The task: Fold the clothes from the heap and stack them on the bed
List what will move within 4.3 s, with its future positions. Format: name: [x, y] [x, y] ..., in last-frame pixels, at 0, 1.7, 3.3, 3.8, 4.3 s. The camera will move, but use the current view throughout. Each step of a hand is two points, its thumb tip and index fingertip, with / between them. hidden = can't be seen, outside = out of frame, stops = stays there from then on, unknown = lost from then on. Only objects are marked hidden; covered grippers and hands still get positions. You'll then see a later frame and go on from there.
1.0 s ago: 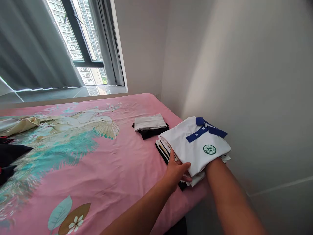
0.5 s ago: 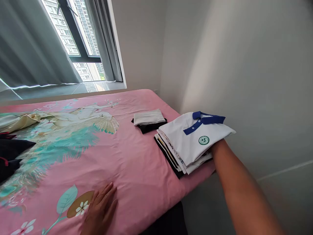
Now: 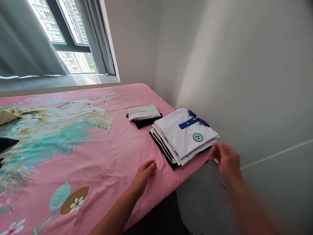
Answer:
left hand: [154, 162]/[154, 161] outside/[55, 223] outside unknown

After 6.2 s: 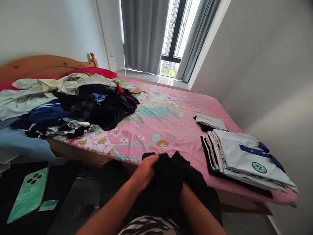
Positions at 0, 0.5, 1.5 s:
black shorts with teal logo: [169, 180] [160, 158] [159, 161]
left hand: [160, 157]/[162, 161] [124, 148]/[124, 137] [179, 172]/[175, 181]

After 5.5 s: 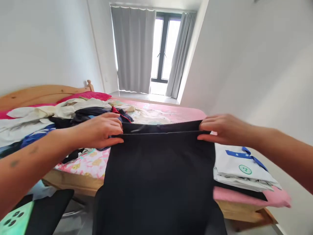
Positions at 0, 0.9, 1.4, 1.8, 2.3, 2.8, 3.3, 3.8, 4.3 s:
black shorts with teal logo: [160, 180] [156, 148] [156, 148] [157, 153] [157, 153] [157, 153] [157, 153] [157, 153] [162, 184]
right hand: [201, 134]/[207, 132] [179, 179]/[177, 181] [177, 170]/[177, 166] [182, 180]/[176, 171] [183, 180]/[178, 172] [186, 185]/[180, 174] [186, 183]/[179, 172] [186, 180]/[179, 174] [209, 152]/[201, 155]

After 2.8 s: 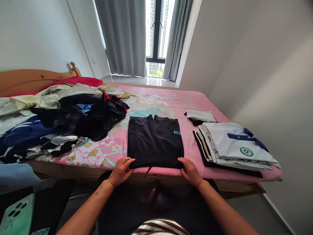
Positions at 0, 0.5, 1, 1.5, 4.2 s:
black shorts with teal logo: [155, 141] [155, 141] [154, 141] [160, 179] [156, 195]
left hand: [132, 168]/[135, 159] [131, 168]/[134, 160] [129, 165]/[134, 159] [104, 136]/[113, 142] [184, 200]/[188, 194]
right hand: [185, 169]/[179, 160] [185, 167]/[178, 158] [185, 165]/[178, 160] [214, 140]/[205, 143] [174, 175]/[177, 183]

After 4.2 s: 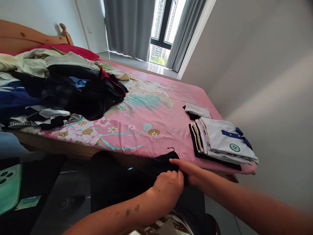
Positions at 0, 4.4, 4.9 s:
black shorts with teal logo: [149, 175] [209, 171] [206, 171]
left hand: [176, 180]/[179, 176] [145, 174]/[154, 139] [142, 187]/[160, 152]

